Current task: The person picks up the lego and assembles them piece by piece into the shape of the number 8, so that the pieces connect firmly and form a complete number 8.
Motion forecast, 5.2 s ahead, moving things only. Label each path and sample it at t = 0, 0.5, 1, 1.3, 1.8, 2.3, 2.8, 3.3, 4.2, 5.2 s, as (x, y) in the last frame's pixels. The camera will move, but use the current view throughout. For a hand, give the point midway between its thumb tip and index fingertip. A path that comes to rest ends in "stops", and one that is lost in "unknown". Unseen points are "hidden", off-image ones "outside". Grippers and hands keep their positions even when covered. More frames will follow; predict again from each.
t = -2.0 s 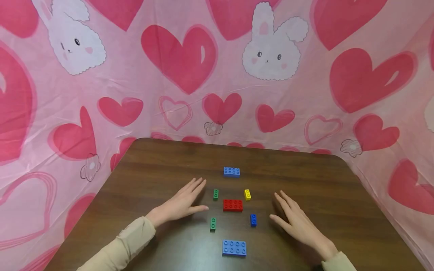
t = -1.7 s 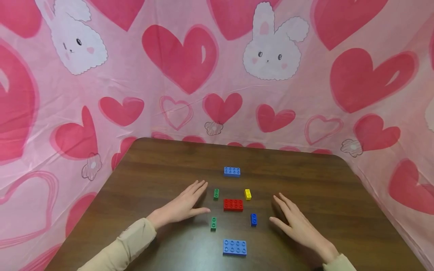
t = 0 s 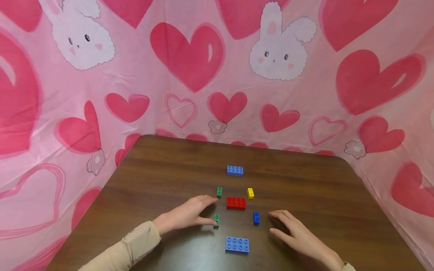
left hand: (217, 214) (219, 216) (220, 219) (220, 220) (220, 221) (220, 223) (219, 225) stops
right hand: (270, 224) (268, 227) (266, 231) (263, 234) (257, 236) (250, 240) (246, 244) (244, 249) (244, 249) (242, 245)

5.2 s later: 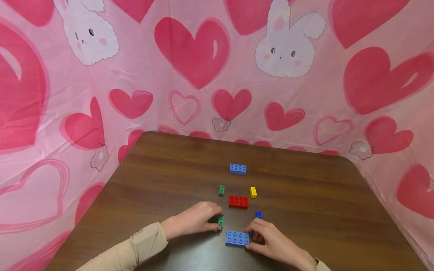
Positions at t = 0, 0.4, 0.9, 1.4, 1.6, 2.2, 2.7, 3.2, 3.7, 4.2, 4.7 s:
small green lego brick: (221, 221) (224, 224) (227, 229) (228, 231) (229, 232) (230, 232) (230, 232) (232, 232) (231, 232) (230, 232) (229, 229)
left hand: (222, 226) (226, 230) (229, 234) stops

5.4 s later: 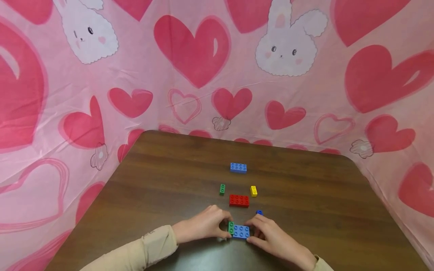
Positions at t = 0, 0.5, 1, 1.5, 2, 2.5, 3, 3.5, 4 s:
small dark blue lego brick: (259, 212) (259, 212) (259, 212) (259, 212) (259, 216) (259, 217) (259, 217) (257, 218) (256, 221)
right hand: (246, 237) (254, 226) (260, 219) (260, 220) (259, 220) (259, 221) (259, 221) (258, 223) (256, 225)

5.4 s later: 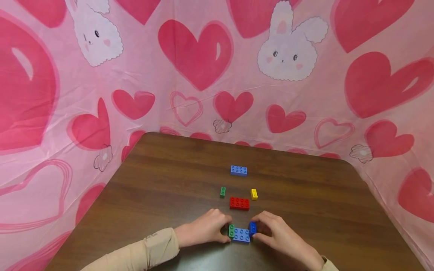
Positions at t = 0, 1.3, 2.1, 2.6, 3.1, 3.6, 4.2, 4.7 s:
left hand: (232, 238) (232, 238) (231, 238) (232, 238) (231, 238) (232, 237) (231, 223) (236, 209)

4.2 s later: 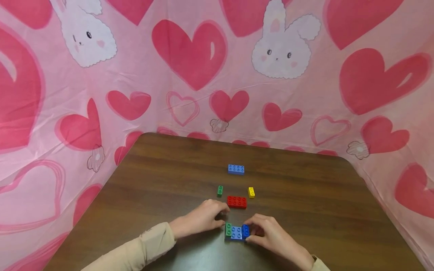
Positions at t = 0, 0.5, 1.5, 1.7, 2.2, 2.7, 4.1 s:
left hand: (228, 221) (233, 207) (232, 204) (232, 204) (232, 205) (231, 205) (231, 211)

